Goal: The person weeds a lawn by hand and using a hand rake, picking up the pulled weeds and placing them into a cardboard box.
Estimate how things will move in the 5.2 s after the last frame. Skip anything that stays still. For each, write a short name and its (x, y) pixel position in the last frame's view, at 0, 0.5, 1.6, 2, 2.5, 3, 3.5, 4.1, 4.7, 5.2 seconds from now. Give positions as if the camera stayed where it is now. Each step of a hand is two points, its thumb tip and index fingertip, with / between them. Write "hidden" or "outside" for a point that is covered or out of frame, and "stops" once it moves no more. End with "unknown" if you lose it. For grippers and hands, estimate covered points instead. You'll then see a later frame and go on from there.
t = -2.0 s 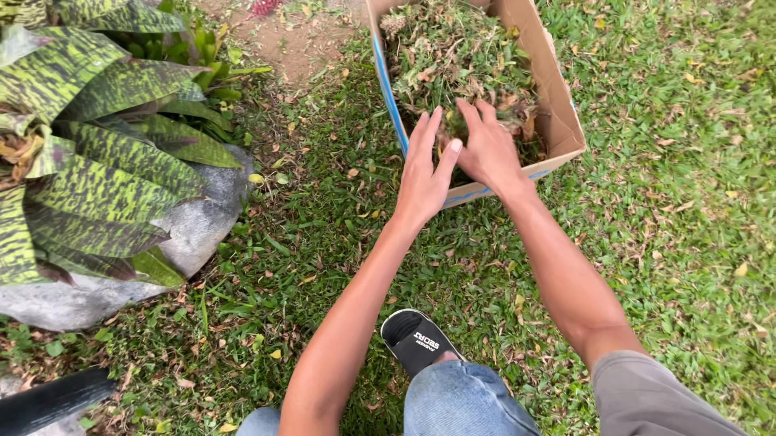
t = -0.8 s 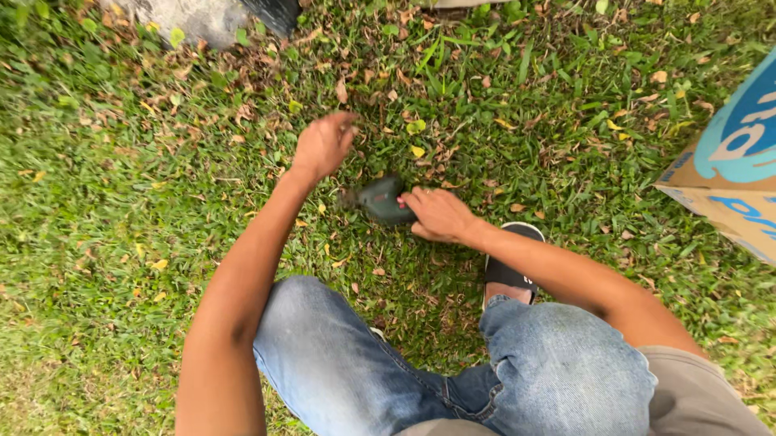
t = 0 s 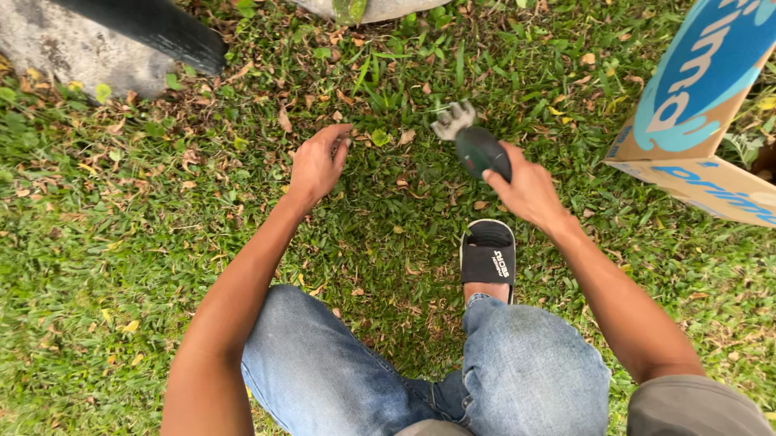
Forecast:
dark green cordless grass shears: (481, 151) (482, 123) (459, 72) (439, 95) (417, 69) (429, 99) (392, 69) (352, 54) (482, 101) (511, 106)
left hand: (346, 141)/(347, 126) (352, 138)/(355, 124) (356, 139)/(359, 123) (357, 137)/(359, 121) (357, 141)/(359, 126) (350, 139)/(352, 125) (350, 144)/(350, 128) (356, 141)/(356, 125) (393, 100)/(386, 74) (406, 62)/(408, 41)
right hand: (485, 179)/(499, 144) (486, 147)/(506, 119) (468, 98)/(490, 74) (449, 121)/(468, 98) (426, 92)/(446, 70) (445, 122)/(457, 90) (411, 85)/(420, 55) (382, 71)/(378, 36) (495, 130)/(506, 94) (512, 135)/(531, 104)

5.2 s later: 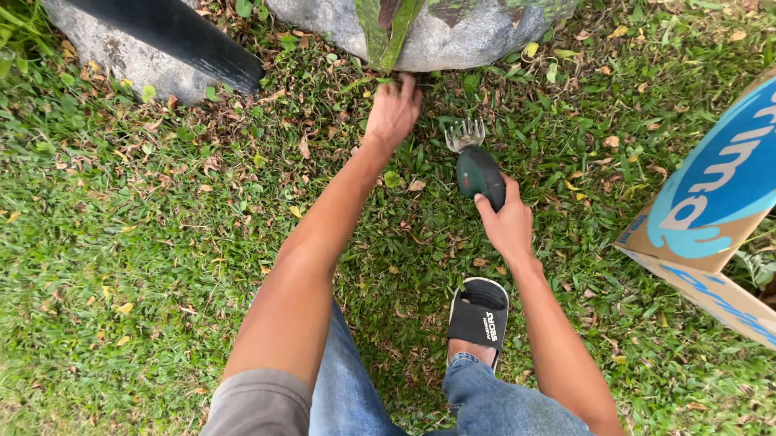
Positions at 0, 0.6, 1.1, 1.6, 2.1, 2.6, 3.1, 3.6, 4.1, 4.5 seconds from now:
dark green cordless grass shears: (480, 174) (467, 151) (425, 123) (416, 139) (488, 200) (393, 170) (350, 133) (363, 127) (365, 118) (329, 83)
small bunch of thin weed stems: (390, 82) (363, 117) (359, 120) (353, 136) (345, 156) (285, 156) (276, 154) stops
left hand: (402, 106)/(407, 87) (374, 129)/(373, 129) (369, 133)/(364, 134) (351, 148)/(346, 152) (338, 162)/(335, 165) (280, 163)/(273, 159) (275, 163)/(268, 163) (280, 164)/(273, 167) stops
right hand: (481, 196)/(503, 172) (477, 174)/(491, 140) (439, 146)/(447, 113) (434, 164)/(433, 123) (505, 222)/(507, 187) (405, 191)/(408, 157) (361, 150)/(364, 116) (374, 148)/(379, 110) (376, 135)/(381, 101) (344, 100)/(341, 63)

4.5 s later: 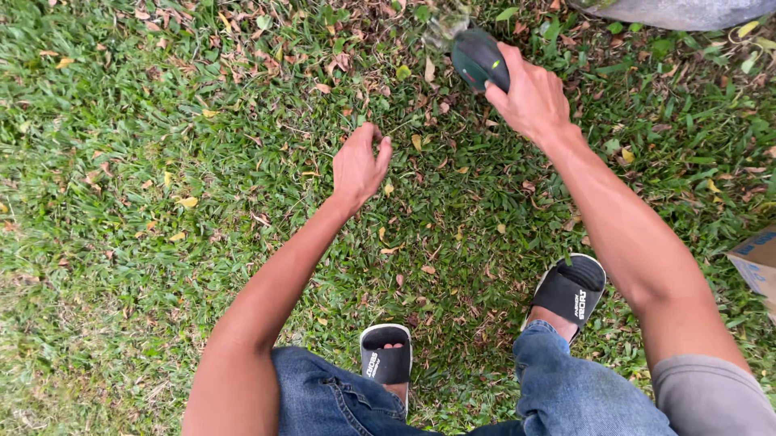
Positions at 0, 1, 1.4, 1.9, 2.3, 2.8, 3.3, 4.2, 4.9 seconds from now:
dark green cordless grass shears: (479, 61) (487, 21) (452, 30) (538, 110) (451, 84) (508, 109) (502, 131) (457, 79) (346, 21)
small bunch of thin weed stems: (390, 131) (382, 125) (382, 125) (376, 126) (366, 134) (329, 158) (339, 166) (329, 148) (237, 121)
left hand: (388, 138)/(376, 138) (380, 131)/(369, 135) (378, 132)/(368, 136) (377, 134)/(367, 138) (371, 140)/(358, 143) (334, 163)/(324, 163) (342, 172)/(333, 171) (335, 150)/(325, 151) (245, 124)/(235, 128)
right hand: (490, 88)/(504, 42) (505, 55)/(507, 2) (476, 62)/(467, 10) (554, 137)/(556, 91) (468, 105)/(469, 64) (519, 129)/(527, 94) (513, 153)/(524, 121) (473, 95)/(475, 52) (357, 40)/(364, 9)

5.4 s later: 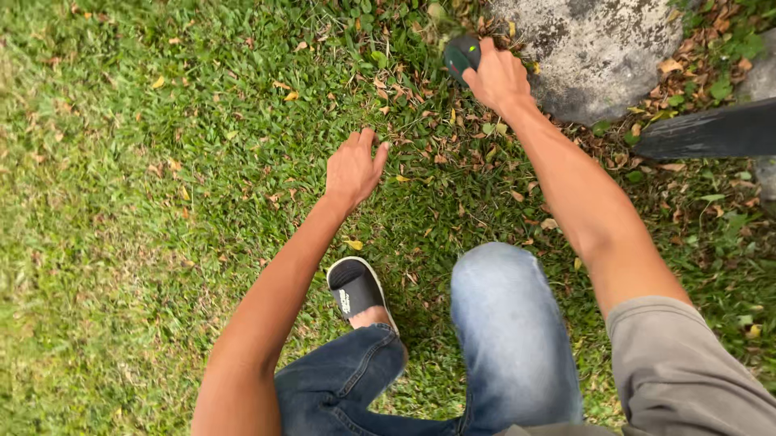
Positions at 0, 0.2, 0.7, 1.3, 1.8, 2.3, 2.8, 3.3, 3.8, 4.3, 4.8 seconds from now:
dark green cordless grass shears: (463, 57) (455, 48) (559, 209) (505, 157) (474, 117) (449, 88) (432, 47) (460, 59) (520, 196) (456, 142) (415, 88)
small bunch of thin weed stems: (380, 138) (374, 127) (396, 124) (374, 115) (368, 114) (365, 108) (359, 106) (360, 106) (368, 110) (355, 111) (348, 115)
left hand: (386, 143)/(371, 141) (380, 133)/(368, 130) (392, 129)/(383, 125) (371, 121)/(365, 119) (365, 121)/(362, 120) (361, 117)/(358, 115) (356, 114)/(353, 113) (356, 116)/(353, 114) (363, 119)/(361, 118) (351, 121)/(350, 120) (347, 121)/(348, 122)
right hand: (472, 74)/(486, 51) (464, 68)/(478, 37) (566, 238)/(582, 201) (512, 181)/(526, 147) (479, 137)/(494, 107) (453, 109)/(469, 80) (435, 69)/(455, 44) (472, 86)/(483, 49) (523, 227)/(542, 189) (458, 172)/(476, 136) (417, 113)/(436, 80)

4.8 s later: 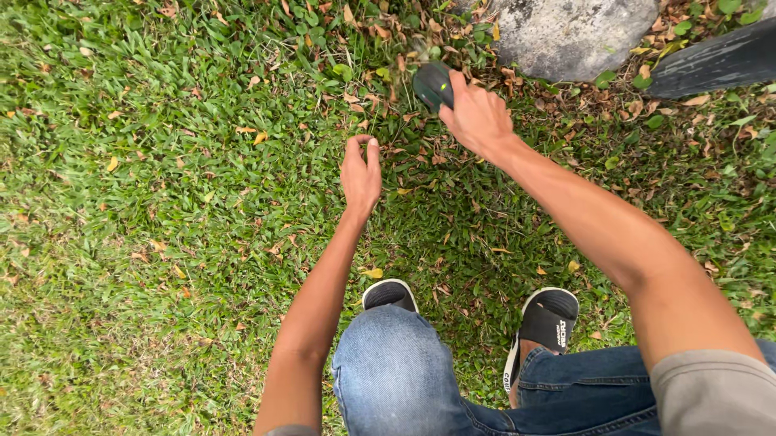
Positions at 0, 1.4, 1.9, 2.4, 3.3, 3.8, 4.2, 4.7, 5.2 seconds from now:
dark green cordless grass shears: (435, 87) (636, 198) (563, 179) (511, 161) (438, 103) (409, 38) (439, 103) (468, 175) (468, 175)
small bunch of thin weed stems: (369, 134) (437, 138) (425, 138) (406, 138) (382, 137) (374, 128) (372, 115) hidden hidden
pile of grass clippings and dry leaves: hidden hidden hidden hidden hidden hidden hidden (442, 44) (432, 22)
left hand: (372, 141)/(369, 141) (439, 146)/(433, 141) (426, 149)/(420, 145) (407, 150)/(402, 147) (383, 149)/(378, 146) (374, 140)/(367, 136) (375, 124)/(369, 121) (416, 66)/(393, 31) (418, 75)/(417, 29)
right hand: (445, 112)/(455, 72) (668, 240)/(679, 194) (597, 215)/(602, 170) (540, 192)/(544, 151) (451, 126)/(465, 88) (414, 56)/(433, 34) (463, 122)/(466, 95) (478, 126)/(485, 78) (430, 45)/outside

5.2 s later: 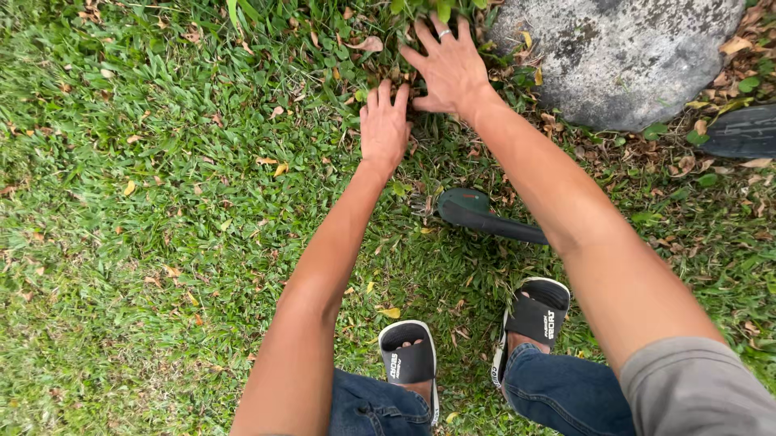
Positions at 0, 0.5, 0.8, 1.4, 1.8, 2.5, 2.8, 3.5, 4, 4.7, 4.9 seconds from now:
pile of grass clippings and dry leaves: (418, 79) (435, 112) (432, 109) (511, 147) (546, 171) (598, 207) (616, 230) (642, 241) (643, 256) (638, 252) (667, 271)
left hand: (404, 128)/(403, 86) (417, 129)/(414, 119) (425, 123)/(400, 90) (487, 152)/(494, 131) (528, 179)/(539, 162) (542, 192)/(575, 188) (568, 213)/(594, 199) (567, 235)/(601, 218) (595, 260)/(649, 249) (609, 254)/(633, 246) (623, 270)/(655, 261)
right hand: (415, 102)/(405, 42) (459, 122)/(458, 105) (430, 136)/(437, 78) (529, 183)/(532, 159) (561, 209)/(556, 191) (601, 264)/(612, 240) (654, 260)/(662, 251) (718, 257)/(737, 246) (647, 287)/(662, 263) (636, 283)/(642, 263) (694, 296)/(707, 285)

